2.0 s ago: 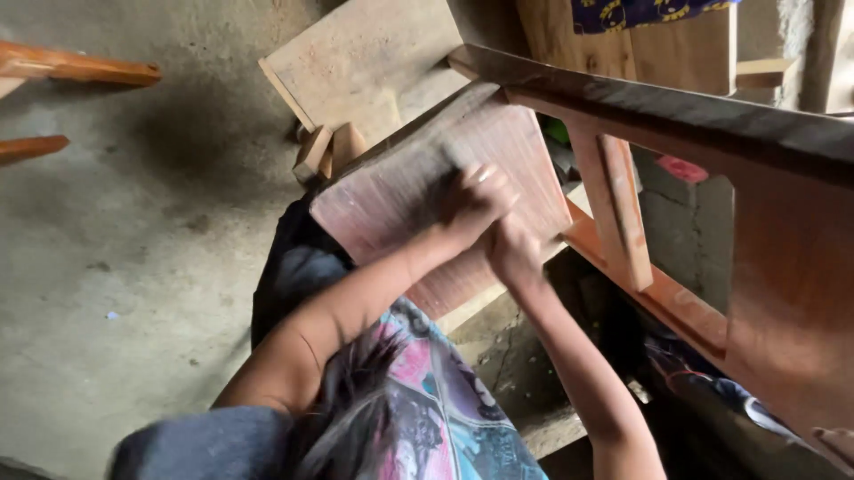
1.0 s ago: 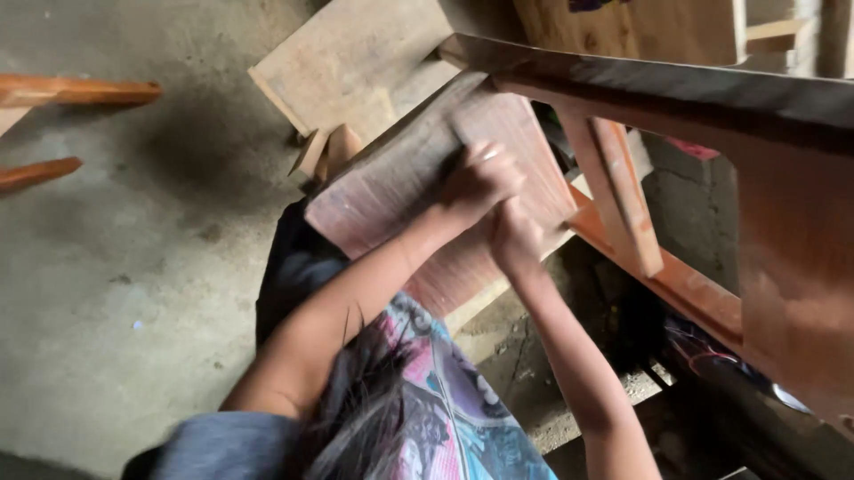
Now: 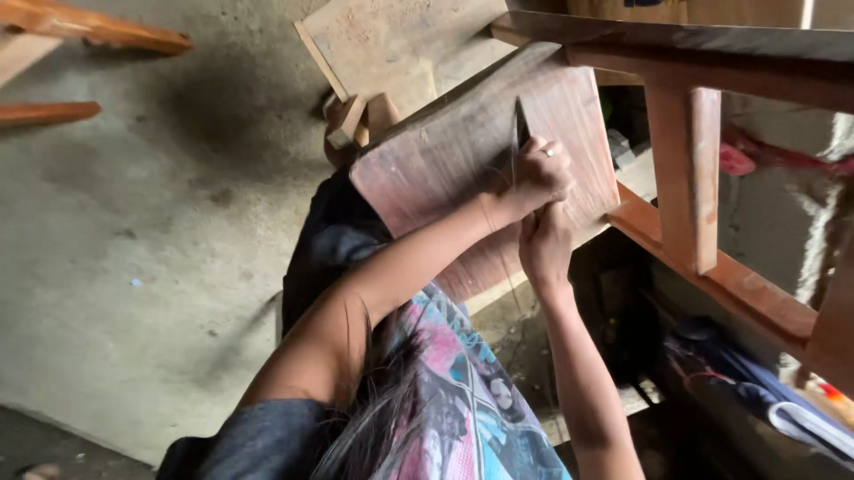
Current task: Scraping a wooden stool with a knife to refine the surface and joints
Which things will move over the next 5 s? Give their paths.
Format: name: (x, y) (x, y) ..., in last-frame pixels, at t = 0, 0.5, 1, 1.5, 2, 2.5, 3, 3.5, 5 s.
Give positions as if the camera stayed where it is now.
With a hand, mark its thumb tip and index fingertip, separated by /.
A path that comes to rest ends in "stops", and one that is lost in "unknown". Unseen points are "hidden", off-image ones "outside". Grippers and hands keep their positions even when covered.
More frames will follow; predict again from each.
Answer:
knife with a wooden handle: (528, 153) (449, 188) (414, 187) (411, 187) (348, 209) (490, 166) (493, 161) (537, 129) (423, 176)
left hand: (567, 181)/(548, 191) (499, 199)/(492, 199) (467, 213)/(452, 214) (458, 218)/(437, 215) (407, 223)/(392, 227) (518, 192)/(514, 194) (528, 199)/(525, 182) (568, 174)/(562, 176) (457, 205)/(458, 206)
right hand: (527, 215)/(534, 221) (464, 235)/(477, 223) (430, 240)/(449, 226) (421, 243)/(442, 240) (388, 242)/(394, 239) (510, 213)/(509, 225) (510, 212)/(502, 218) (537, 194)/(534, 203) (460, 235)/(469, 223)

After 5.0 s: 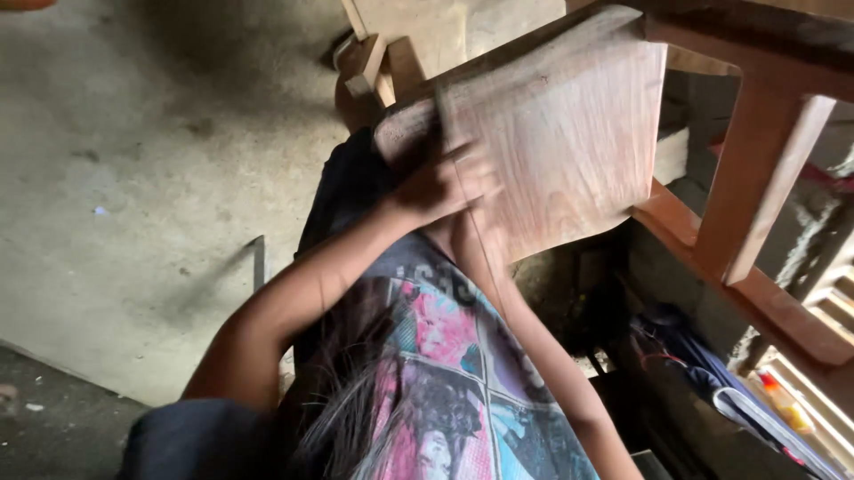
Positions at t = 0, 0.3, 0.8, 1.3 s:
knife with a wooden handle: (450, 149) (467, 146) (399, 174) (395, 188)
left hand: (490, 190)/(492, 191) (519, 187)/(496, 188) (474, 203)/(448, 213) (423, 191)/(418, 198)
right hand: (475, 216)/(487, 204) (465, 204)/(483, 202) (434, 235)/(446, 206) (411, 225)/(411, 194)

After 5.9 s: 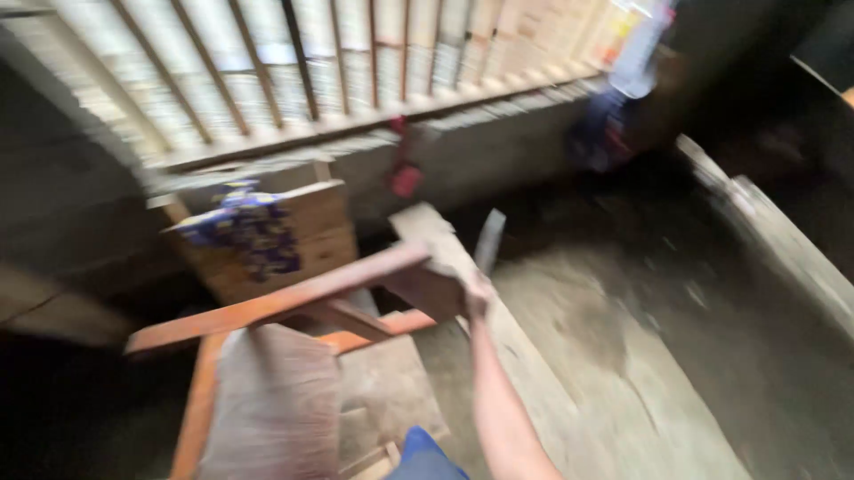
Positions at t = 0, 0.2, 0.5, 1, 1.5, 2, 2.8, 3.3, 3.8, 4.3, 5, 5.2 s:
small varnished wooden chair: (300, 353) (307, 363) (325, 367) (340, 404) (333, 401) (333, 392) (335, 404) (328, 393) (322, 404) stops
knife with a wooden handle: (484, 256) (506, 288) (525, 331) (563, 341) (437, 344) (363, 341) (344, 399) (330, 446) (331, 455) (368, 424) (359, 441) (375, 397)
right hand: (468, 281)/(470, 278) (491, 295)/(491, 307) (516, 332)/(512, 339) (553, 343)/(548, 351) (433, 355)/(442, 355) (365, 355)/(378, 355) (346, 408)/(357, 410) (345, 456)/(343, 445) (349, 453)/(346, 447) (372, 447)/(373, 437) (374, 455)/(373, 450) (387, 420)/(385, 413)

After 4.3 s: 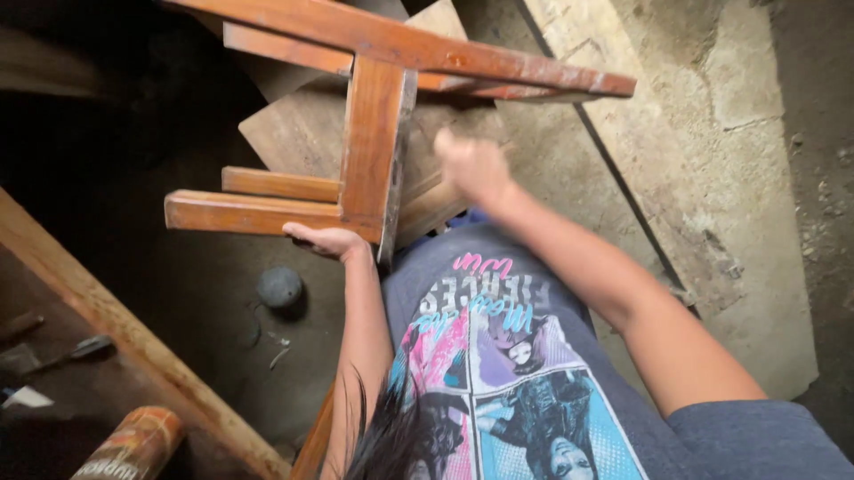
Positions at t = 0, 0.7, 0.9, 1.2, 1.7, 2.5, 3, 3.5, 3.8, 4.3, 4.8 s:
knife with a wooden handle: (434, 144) (425, 164) (438, 111) (413, 192) (421, 90) (407, 162) (416, 136) (428, 117) (417, 147) (432, 70) (427, 52)
left hand: (289, 224)/(289, 234) (290, 221)/(294, 232) (288, 221)/(293, 231) (290, 218)/(287, 233) (329, 178)/(320, 181) (341, 192)/(337, 186) (335, 201)/(320, 191) (331, 195)/(319, 189) (329, 162)/(328, 152) (383, 52)/(390, 50) (383, 32)/(387, 29)
right hand: (442, 168)/(442, 158) (445, 176)/(444, 172) (457, 137)/(453, 130) (432, 200)/(426, 191) (421, 101)/(445, 116) (404, 150)/(436, 155) (418, 149)/(444, 150) (426, 132)/(452, 137) (422, 157)/(439, 160) (417, 79)/(445, 74) (417, 58)/(445, 54)

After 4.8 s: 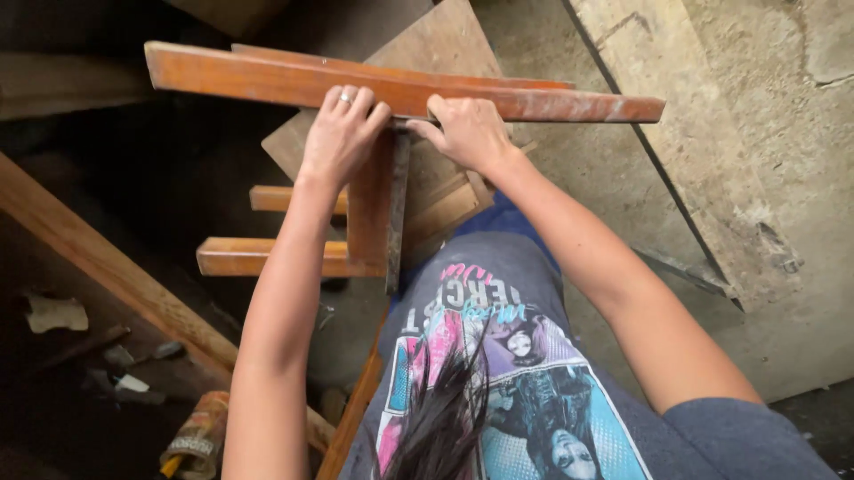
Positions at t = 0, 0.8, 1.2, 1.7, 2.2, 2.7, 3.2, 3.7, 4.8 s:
knife with a wooden handle: (420, 120) (407, 159) (396, 215) (405, 160) (406, 183) (410, 228) (403, 197) (410, 167) (425, 170)
left hand: (373, 110)/(376, 108) (357, 144)/(358, 156) (353, 205)/(357, 209) (372, 158)/(369, 156) (367, 185)/(376, 184) (378, 222)/(382, 226) (370, 190)/(374, 194) (384, 168)/(376, 171) (408, 171)/(402, 177)
right hand: (411, 122)/(441, 114) (390, 157)/(434, 159) (390, 215)/(419, 212) (399, 162)/(432, 164) (421, 167)/(428, 191) (421, 204)/(431, 225) (416, 176)/(423, 198) (427, 145)/(434, 173) (436, 150)/(436, 174)

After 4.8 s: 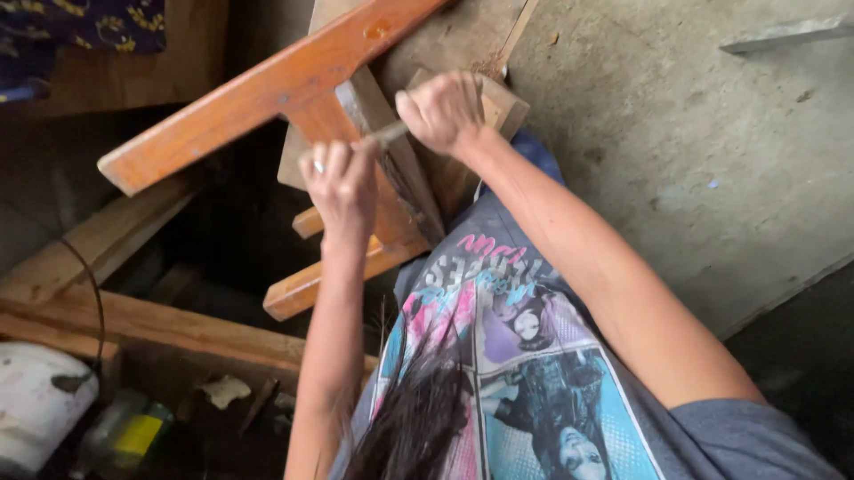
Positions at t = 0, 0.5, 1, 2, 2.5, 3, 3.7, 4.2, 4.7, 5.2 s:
knife with a wooden handle: (398, 129) (404, 131) (421, 202) (430, 211) (392, 153) (426, 211) (421, 201) (391, 127) (439, 216) (358, 76)
left hand: (373, 144)/(372, 154) (364, 146)/(376, 152) (392, 211)/(396, 215) (402, 223)/(399, 228) (361, 165)/(356, 167) (402, 222)/(397, 224) (397, 210)/(391, 215) (367, 144)/(360, 163) (412, 235)/(413, 233) (310, 88)/(300, 104)
right hand: (398, 100)/(418, 124) (410, 103)/(434, 127) (422, 172)/(442, 189) (436, 178)/(456, 193) (399, 118)/(426, 151) (431, 182)/(457, 193) (426, 170)/(452, 180) (403, 95)/(425, 123) (443, 188)/(462, 200) (364, 78)/(391, 63)

